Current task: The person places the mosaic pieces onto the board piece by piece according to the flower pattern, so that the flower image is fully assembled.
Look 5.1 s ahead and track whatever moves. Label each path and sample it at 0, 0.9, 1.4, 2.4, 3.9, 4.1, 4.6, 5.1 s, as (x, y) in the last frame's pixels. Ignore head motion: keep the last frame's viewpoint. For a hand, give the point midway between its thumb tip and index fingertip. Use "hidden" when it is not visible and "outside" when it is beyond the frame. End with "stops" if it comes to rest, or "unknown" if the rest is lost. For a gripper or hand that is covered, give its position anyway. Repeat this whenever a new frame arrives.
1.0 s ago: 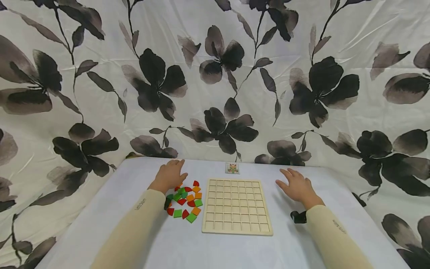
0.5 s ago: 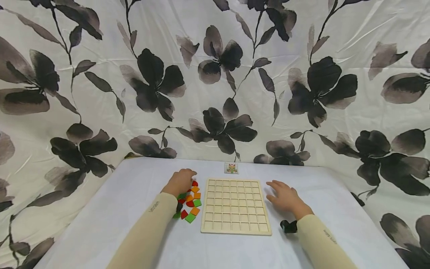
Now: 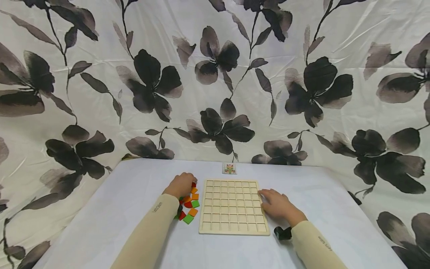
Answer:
red quarter-circle tile: (193, 185) (195, 183) (213, 182) (235, 187) (239, 190) stops
left hand: (188, 185) (190, 182) (205, 182) (229, 185) (209, 182) (192, 184) (180, 191) (181, 190)

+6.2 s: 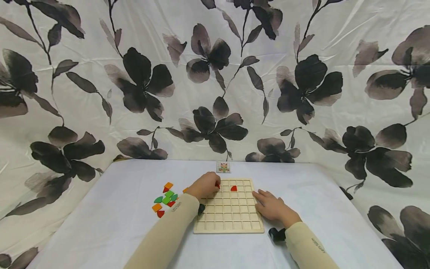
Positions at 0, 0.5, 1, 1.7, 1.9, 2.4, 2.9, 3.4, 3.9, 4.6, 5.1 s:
red triangle tile: (166, 190) (166, 190) (166, 190) (166, 190) (166, 190) (164, 190) (164, 189) (163, 189) (184, 187) (219, 186) (226, 185)
left hand: (213, 188) (214, 188) (210, 187) (162, 185) (157, 188) (156, 190) (158, 189) (157, 191) (180, 190) (212, 189) (219, 188)

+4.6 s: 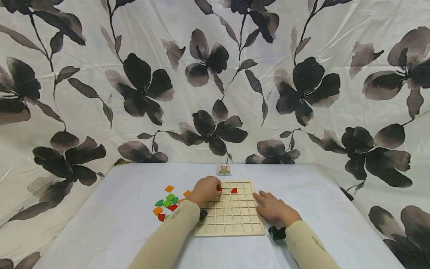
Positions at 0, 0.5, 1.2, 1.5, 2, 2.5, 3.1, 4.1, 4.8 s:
orange square tile: (188, 194) (188, 194) (188, 194) (188, 194) (188, 194) (188, 194) (188, 193) (221, 196) (227, 197)
left hand: (213, 192) (219, 190) (221, 189) (221, 189) (207, 185) (185, 189) (182, 193) (217, 195) (221, 197)

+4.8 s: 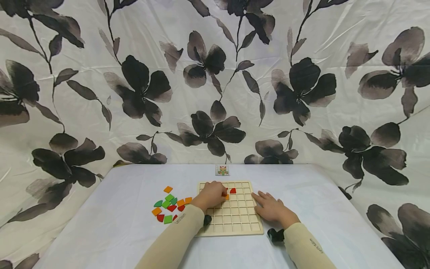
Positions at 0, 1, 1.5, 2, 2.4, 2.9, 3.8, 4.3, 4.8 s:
orange square tile: (168, 190) hidden hidden (170, 188) (177, 186) (202, 193) (218, 196) stops
left hand: (220, 197) (185, 183) (166, 187) (162, 190) (172, 187) (197, 192) (213, 196) (211, 194) (191, 194)

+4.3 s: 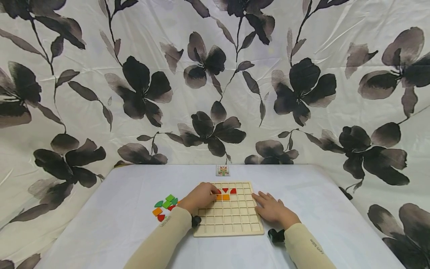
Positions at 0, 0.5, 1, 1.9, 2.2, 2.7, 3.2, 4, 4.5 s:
orange square tile: hidden hidden (190, 200) (197, 196) (210, 195) (225, 196) (233, 196) stops
left hand: (211, 194) (191, 194) (185, 200) (194, 196) (207, 195) (220, 195) (227, 195) (221, 195) (196, 191)

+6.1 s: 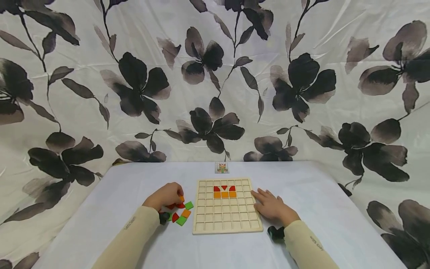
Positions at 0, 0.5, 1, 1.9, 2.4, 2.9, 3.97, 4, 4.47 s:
orange square tile: (181, 199) (192, 194) (213, 199) (226, 201) stops
left hand: (177, 199) (189, 194) (209, 199) (220, 202) (219, 203) (208, 197) (168, 200) stops

